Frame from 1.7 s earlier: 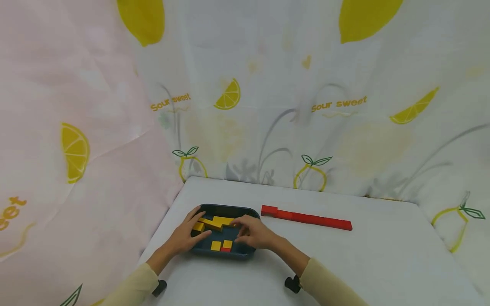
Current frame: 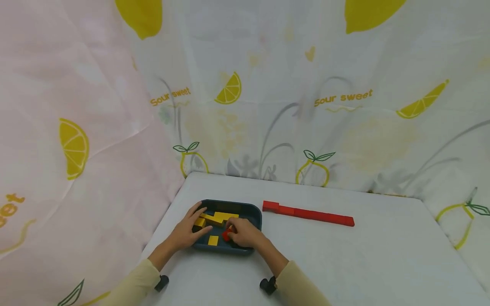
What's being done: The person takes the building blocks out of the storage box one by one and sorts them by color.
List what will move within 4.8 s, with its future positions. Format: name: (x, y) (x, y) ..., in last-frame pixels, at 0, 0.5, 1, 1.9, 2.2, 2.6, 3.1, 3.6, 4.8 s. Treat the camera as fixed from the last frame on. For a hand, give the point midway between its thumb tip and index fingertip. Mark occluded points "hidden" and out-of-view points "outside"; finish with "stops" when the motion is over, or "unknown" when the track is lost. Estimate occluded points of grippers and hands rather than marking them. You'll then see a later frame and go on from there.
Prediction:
small red cube block: (227, 235) (228, 239) (227, 241) (224, 233) (225, 232) (226, 232) (229, 231) (239, 227) (329, 215)
right hand: (222, 233) (221, 242) (220, 242) (217, 237) (218, 236) (216, 236) (217, 236) (229, 229) (321, 218)

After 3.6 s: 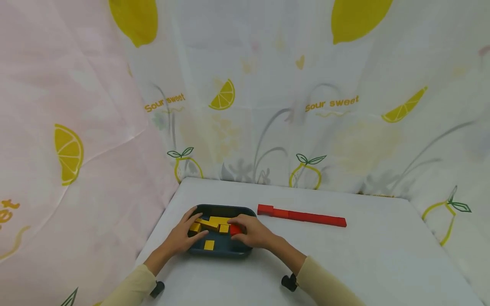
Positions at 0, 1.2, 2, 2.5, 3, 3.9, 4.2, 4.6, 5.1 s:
small red cube block: (235, 229) (322, 216) (353, 218) (352, 220) stops
right hand: (225, 232) (314, 219) (347, 221) stops

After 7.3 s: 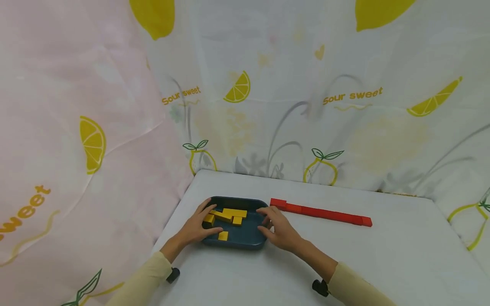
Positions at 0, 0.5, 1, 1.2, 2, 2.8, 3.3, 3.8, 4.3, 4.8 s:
long yellow block: (221, 215) (221, 215) (220, 217) (219, 221) (220, 222) (232, 210) (268, 201) (287, 215) (283, 220) (279, 221)
right hand: (253, 221) (225, 218) (218, 219) (219, 221) (217, 223) (231, 212) (265, 205) (284, 217) (281, 223) (278, 224)

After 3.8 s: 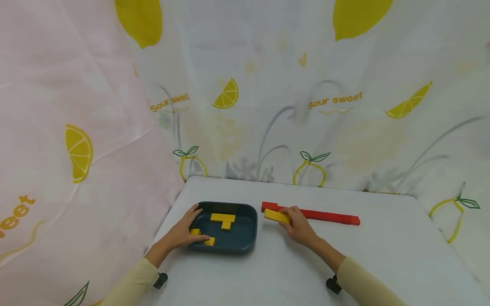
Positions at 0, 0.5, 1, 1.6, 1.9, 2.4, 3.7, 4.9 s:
long yellow block: (277, 217) (274, 222) (270, 223) (270, 226) stops
right hand: (275, 219) (273, 225) (270, 226) (269, 229) (269, 230) (269, 230) (270, 229) (224, 215)

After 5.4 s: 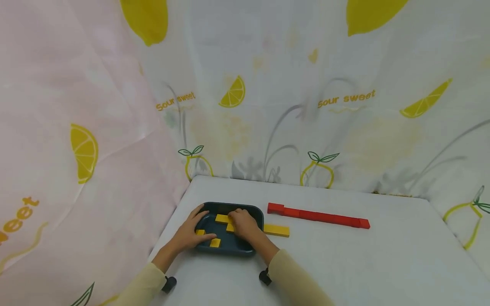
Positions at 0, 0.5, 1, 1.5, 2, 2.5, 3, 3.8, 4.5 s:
long yellow block: (227, 219) (227, 221) (226, 222) (226, 224) (226, 223) (225, 225) (223, 220) (222, 216) (240, 220)
small yellow cube block: (230, 228) (224, 230) (222, 231) stops
right hand: (226, 222) (226, 224) (225, 226) (224, 226) (225, 225) (223, 226) (221, 221) (220, 219) (239, 222)

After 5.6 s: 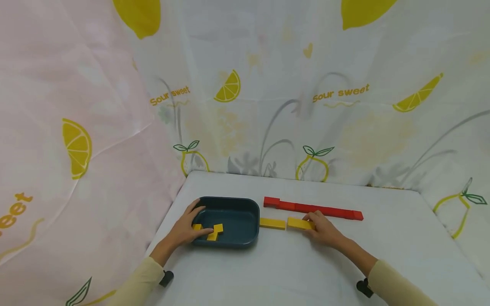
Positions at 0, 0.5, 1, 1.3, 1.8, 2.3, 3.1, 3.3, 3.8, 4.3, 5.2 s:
right hand: (299, 228) (299, 231) (298, 230) (297, 229) (296, 230) (295, 230) (296, 227) (298, 220) (277, 228) (241, 230) (196, 227)

